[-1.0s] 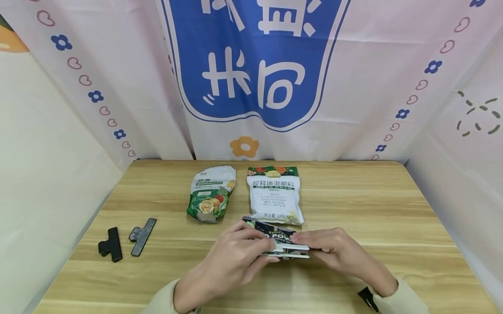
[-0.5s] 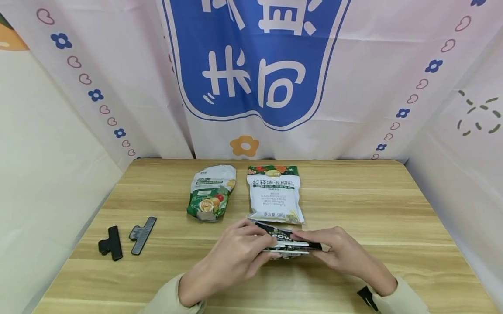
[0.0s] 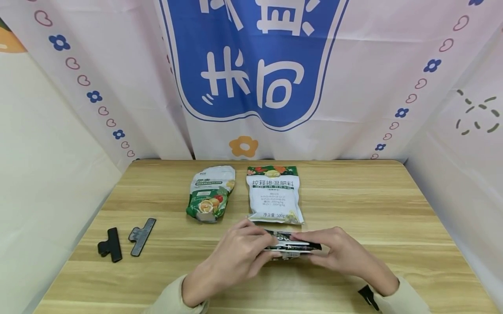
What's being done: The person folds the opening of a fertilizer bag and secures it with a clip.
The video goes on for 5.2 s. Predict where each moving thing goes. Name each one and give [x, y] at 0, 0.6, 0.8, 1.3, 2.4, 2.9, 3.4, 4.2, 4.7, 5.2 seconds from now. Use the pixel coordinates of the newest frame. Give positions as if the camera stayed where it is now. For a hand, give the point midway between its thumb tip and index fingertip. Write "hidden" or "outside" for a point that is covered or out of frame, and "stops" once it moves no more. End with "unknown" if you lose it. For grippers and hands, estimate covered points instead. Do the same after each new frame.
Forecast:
black and white LOOSE SOIL bag: [286, 243] [286, 243] [284, 243] [281, 244] [277, 243] [276, 244] [277, 244] [297, 236] [313, 221] [327, 212]
white clip with crown-shaped handle: [278, 247] [277, 246] [275, 246] [273, 246] [274, 233] [274, 234] [276, 231] [298, 213] [316, 195] [330, 184]
left hand: [272, 249] [274, 248] [271, 247] [260, 244] [258, 235] [256, 236] [258, 235] [277, 219] [292, 199] [305, 186]
right hand: [291, 245] [290, 245] [290, 245] [290, 244] [287, 244] [284, 247] [284, 250] [308, 246] [323, 231] [338, 224]

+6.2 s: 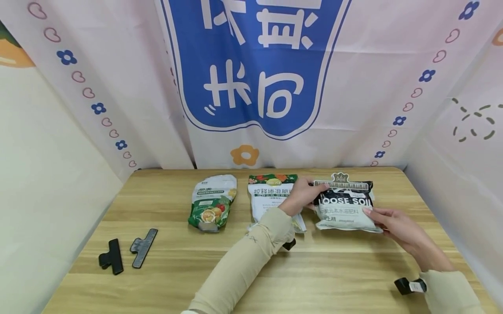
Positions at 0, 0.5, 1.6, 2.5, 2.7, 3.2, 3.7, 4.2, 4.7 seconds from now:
left hand: [320, 186] [316, 184] [321, 197] [320, 199] [317, 195] [293, 168] [262, 169] [246, 175] [245, 189]
right hand: [355, 212] [354, 212] [354, 213] [358, 206] [358, 198] [337, 197] [313, 200] [295, 207] [288, 209]

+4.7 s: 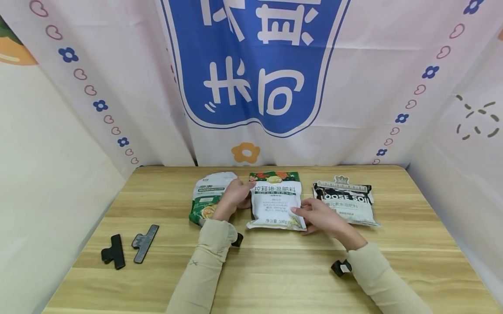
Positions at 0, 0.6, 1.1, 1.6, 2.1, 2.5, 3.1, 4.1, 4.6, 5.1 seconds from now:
white fertilizer bag with green floral top: [276, 201] [276, 202] [276, 202] [275, 206] [278, 207] [280, 207] [281, 212] [271, 229] [270, 240] [268, 241]
left hand: [245, 187] [249, 191] [255, 189] [253, 192] [255, 190] [256, 188] [254, 192] [244, 219] [243, 235] [241, 236]
right hand: [288, 207] [285, 212] [285, 211] [282, 213] [283, 216] [284, 219] [287, 228] [281, 242] [280, 247] [279, 252]

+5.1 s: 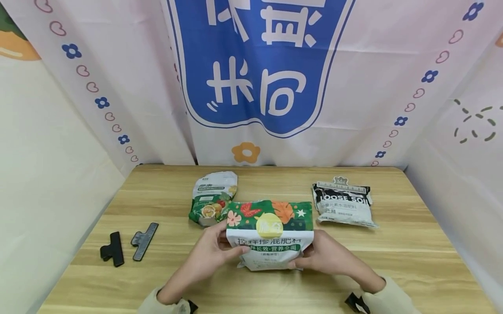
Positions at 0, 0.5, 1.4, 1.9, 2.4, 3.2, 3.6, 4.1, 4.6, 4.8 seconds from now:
left hand: [241, 235] [244, 234] [246, 233] [246, 232] [246, 230] [241, 235] [241, 233] [239, 234] [234, 221] [239, 226]
right hand: [279, 251] [275, 235] [279, 235] [281, 236] [281, 233] [282, 236] [284, 235] [286, 237] [289, 221] [282, 230]

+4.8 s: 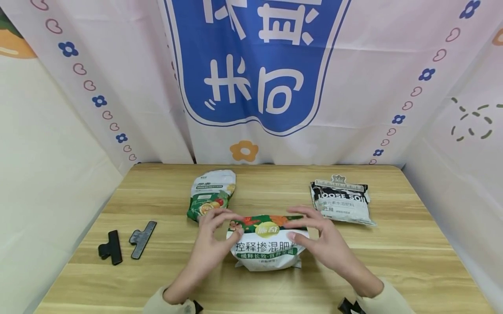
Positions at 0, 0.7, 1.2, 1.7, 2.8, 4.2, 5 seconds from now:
left hand: [236, 224] [239, 235] [242, 246] [241, 247] [239, 246] [157, 222] [138, 230]
right hand: [279, 228] [279, 241] [279, 243] [280, 242] [283, 246] stops

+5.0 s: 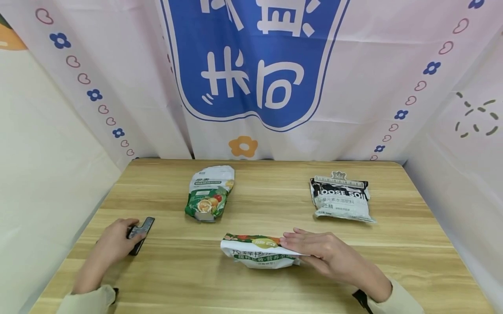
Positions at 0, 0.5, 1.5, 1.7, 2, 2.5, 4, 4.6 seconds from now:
long dark gray bag clip: [141, 235] [140, 235] [144, 235] [145, 235] [149, 236] [160, 226] [213, 218] [234, 221]
left hand: [136, 227] [134, 230] [140, 224] [141, 222] [146, 223] [155, 220] [209, 219] [230, 223]

